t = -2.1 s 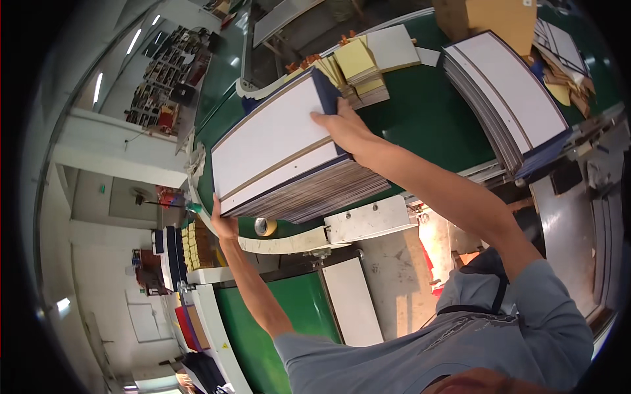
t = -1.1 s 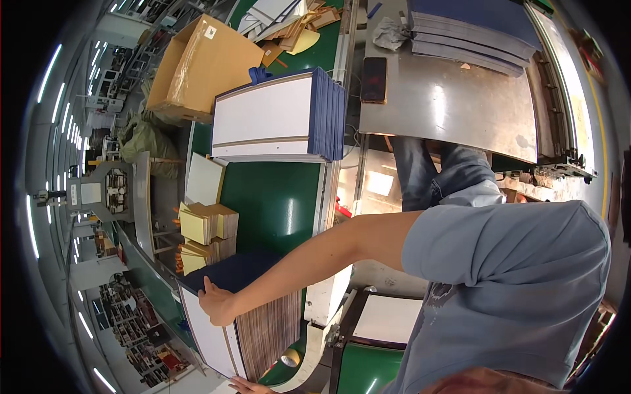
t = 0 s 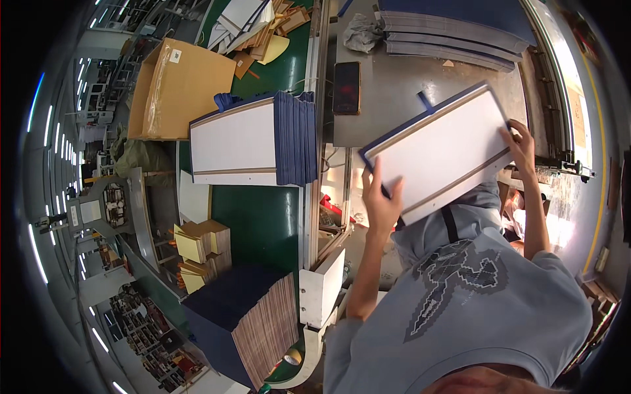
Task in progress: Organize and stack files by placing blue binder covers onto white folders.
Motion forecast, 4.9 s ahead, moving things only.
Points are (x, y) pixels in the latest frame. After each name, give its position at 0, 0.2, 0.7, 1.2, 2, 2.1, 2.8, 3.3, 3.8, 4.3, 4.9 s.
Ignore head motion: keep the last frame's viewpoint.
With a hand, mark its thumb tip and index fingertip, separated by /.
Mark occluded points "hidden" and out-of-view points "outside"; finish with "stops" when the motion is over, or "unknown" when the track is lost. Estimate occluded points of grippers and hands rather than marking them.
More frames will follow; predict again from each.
white-lined blue binder cover with ribbon tab: (441, 153) (462, 134) (464, 126) stops
left hand: (400, 181)/(377, 158) (426, 139)/(410, 114) (425, 129)/(418, 113) (423, 131)/(420, 127) (409, 141)/(407, 139) stops
right hand: (501, 131)/(505, 124) (519, 136)/(526, 131) (517, 139)/(520, 137) (473, 116)/(474, 113) (368, 105)/(356, 92) stops

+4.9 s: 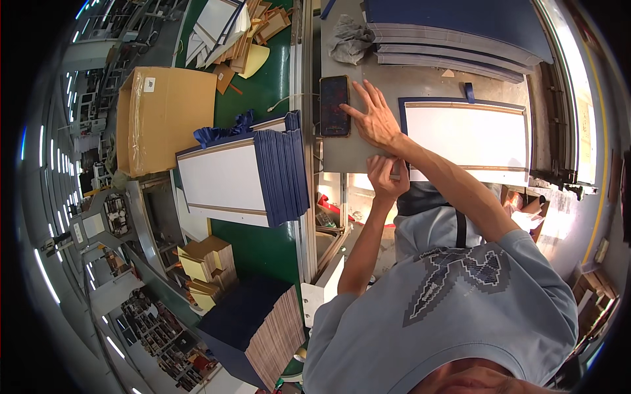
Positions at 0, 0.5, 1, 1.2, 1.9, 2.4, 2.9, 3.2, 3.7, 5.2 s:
left hand: (400, 159)/(399, 159) (399, 160)/(398, 159) (398, 160)/(398, 159) (398, 160)/(397, 159) (399, 160)/(397, 159) (398, 160)/(397, 158) (399, 160)/(398, 158) (400, 160)/(398, 157) (395, 157)/(393, 156) (378, 146)/(376, 151)

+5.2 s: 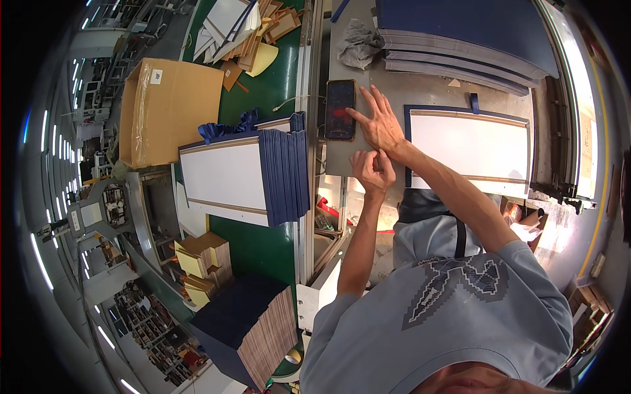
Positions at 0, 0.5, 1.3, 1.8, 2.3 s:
right hand: (364, 122)/(347, 109) (362, 119)/(345, 106) (362, 119)/(346, 107) (362, 120)/(346, 107) (363, 108)/(350, 96)

